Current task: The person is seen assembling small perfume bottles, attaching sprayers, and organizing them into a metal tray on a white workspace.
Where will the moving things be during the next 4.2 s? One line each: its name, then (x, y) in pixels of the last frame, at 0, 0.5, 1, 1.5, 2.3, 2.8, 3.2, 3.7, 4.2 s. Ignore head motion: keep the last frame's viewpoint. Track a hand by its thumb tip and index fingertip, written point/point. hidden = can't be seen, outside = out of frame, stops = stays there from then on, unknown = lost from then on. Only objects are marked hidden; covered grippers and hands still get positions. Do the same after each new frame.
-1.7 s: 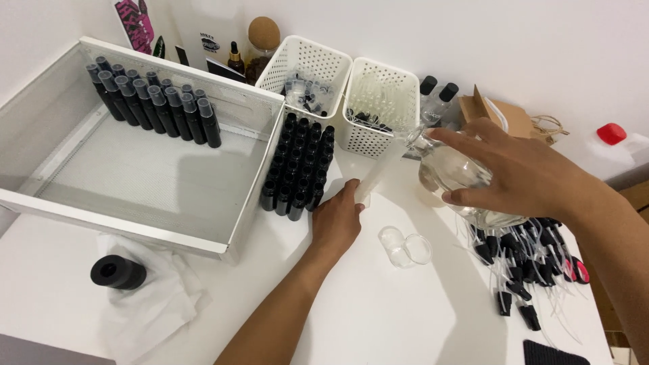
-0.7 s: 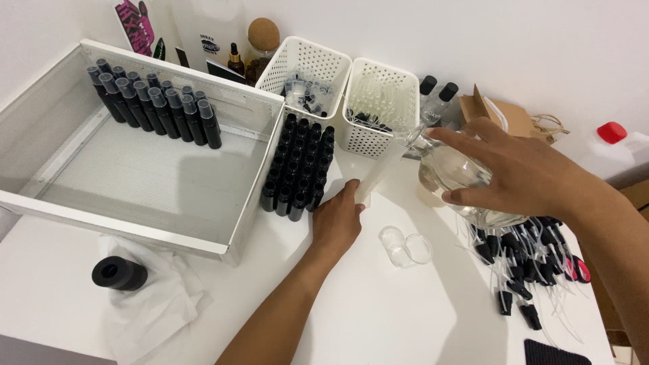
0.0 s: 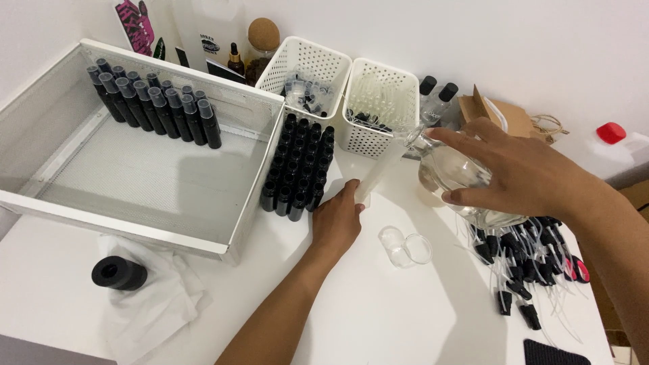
clear glass bottle of pale liquid: (457, 178) (457, 179) (431, 186) (417, 178) (417, 169) stops
plastic squeeze wash bottle: hidden hidden (480, 166) (480, 166) (480, 166) (480, 166) (480, 166) (488, 174) (538, 182)
right hand: (450, 199)/(433, 132) (449, 200)/(432, 132) (425, 209)/(430, 154) (408, 197)/(433, 146) (417, 192)/(447, 154) (526, 164)/(539, 161) (513, 166)/(519, 148) (446, 184)/(490, 164) (507, 201)/(532, 153)

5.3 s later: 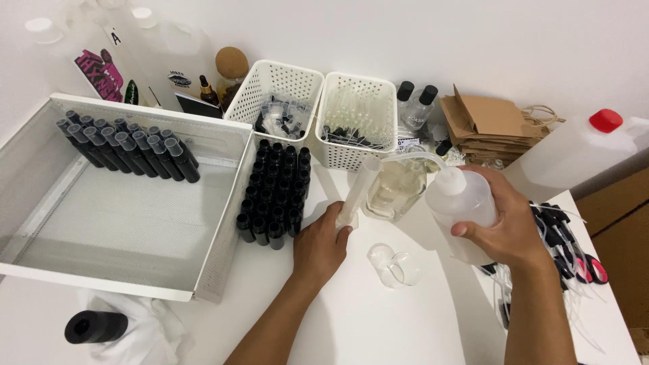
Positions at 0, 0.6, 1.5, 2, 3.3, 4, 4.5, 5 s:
plastic squeeze wash bottle: (465, 213) (463, 213) (465, 215) (464, 215) (464, 215) (465, 215) (476, 205) (463, 191)
left hand: (346, 228)/(341, 209) (346, 228)/(341, 209) (346, 228)/(341, 209) (346, 228)/(342, 210) (346, 227)/(342, 209) (346, 227)/(341, 209) (346, 227)/(340, 202) (370, 255)/(359, 229)
right hand: (454, 227)/(464, 172) (457, 226)/(466, 172) (451, 224)/(461, 172) (453, 225)/(462, 172) (452, 223)/(464, 171) (452, 223)/(464, 171) (474, 215)/(491, 159) (460, 190)/(489, 160)

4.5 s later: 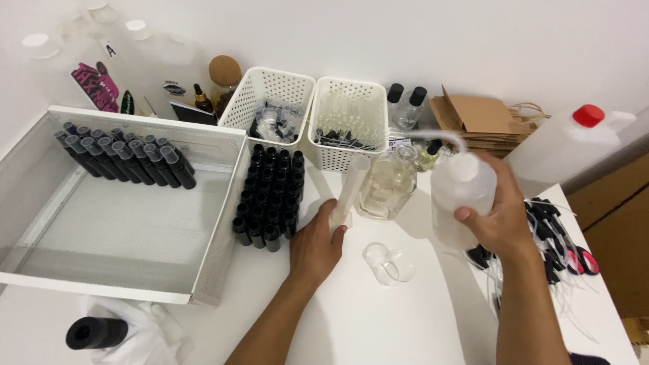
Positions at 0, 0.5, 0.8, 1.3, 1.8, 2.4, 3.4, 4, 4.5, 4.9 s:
plastic squeeze wash bottle: (461, 201) (449, 187) (436, 190) (438, 183) stops
plastic graduated cylinder: (349, 192) (349, 192) (349, 192) (349, 192) (351, 194) (472, 212) (459, 225) (445, 219) (440, 214) (438, 212)
small glass beaker: (388, 264) (388, 264) (388, 264) (386, 270) (371, 272) (368, 248) (365, 231) stops
left hand: (341, 227)/(334, 203) (364, 253)/(353, 229) (405, 301)/(388, 246) (392, 292)/(389, 256) (369, 296)/(370, 266) (375, 269)/(364, 238) (370, 246)/(362, 216) stops
right hand: (462, 211)/(478, 157) (450, 187)/(477, 158) (430, 191)/(459, 161) (420, 199)/(428, 176) (352, 186)/(352, 177) (484, 212)/(470, 201) (431, 223)/(417, 213) (423, 219)/(418, 211) (417, 216)/(417, 209) (417, 214)/(417, 210)

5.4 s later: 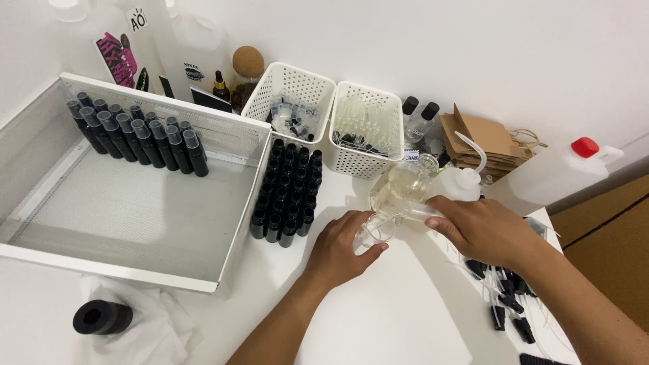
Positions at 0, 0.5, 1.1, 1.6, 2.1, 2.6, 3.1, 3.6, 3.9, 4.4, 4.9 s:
plastic graduated cylinder: (456, 218) (455, 215) (444, 211) (435, 206) (421, 213) (395, 220) (389, 221) (389, 221) (389, 221) (389, 221) (385, 226)
small glass beaker: (373, 232) (372, 231) (366, 223) (356, 211) (354, 211) (354, 204) (348, 205) (354, 190) (363, 179) (353, 176) (339, 178)
left hand: (381, 245)/(374, 215) (380, 244)/(373, 215) (377, 236)/(368, 205) (372, 221)/(354, 193) (369, 221)/(353, 195) (370, 219)/(355, 191) (363, 223)/(343, 189) (374, 205)/(343, 173) (388, 198)/(349, 161) (376, 191)/(343, 157) (361, 195)/(329, 160)
right hand: (433, 217)/(433, 215) (429, 216)/(434, 214) (406, 216)/(410, 206) (401, 207)/(404, 200) (402, 212)/(400, 199) (410, 212)/(398, 205) (416, 219)/(415, 178) (435, 190)/(445, 165) (396, 201)/(416, 157) (404, 205)/(401, 181) (397, 200)/(397, 183)

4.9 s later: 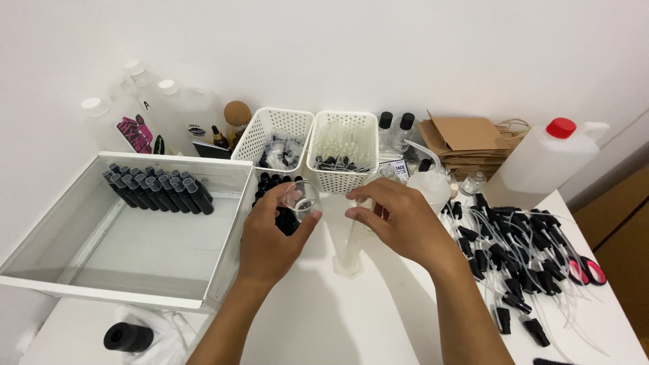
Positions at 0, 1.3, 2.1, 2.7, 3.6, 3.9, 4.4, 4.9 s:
plastic graduated cylinder: (355, 237) (342, 195) stops
small glass beaker: (300, 200) (307, 203) (305, 197) (322, 191) (324, 191) (325, 191) (328, 189) (331, 189)
small black perfume bottle: hidden hidden hidden (277, 254) (295, 284) (296, 284) (295, 282) (299, 278)
left hand: (319, 212)/(291, 186) (324, 215)/(299, 189) (315, 212)/(295, 187) (273, 253)/(271, 228) (297, 285)/(293, 274) (300, 290)/(299, 272) (299, 292)/(299, 270) (302, 289)/(297, 263)
right hand: (350, 212)/(348, 197) (343, 188)/(342, 167) (307, 215)/(312, 174) (314, 207)/(328, 182) (315, 206)/(329, 180) (318, 207)/(329, 182) (321, 203)/(331, 178) (326, 202)/(334, 177)

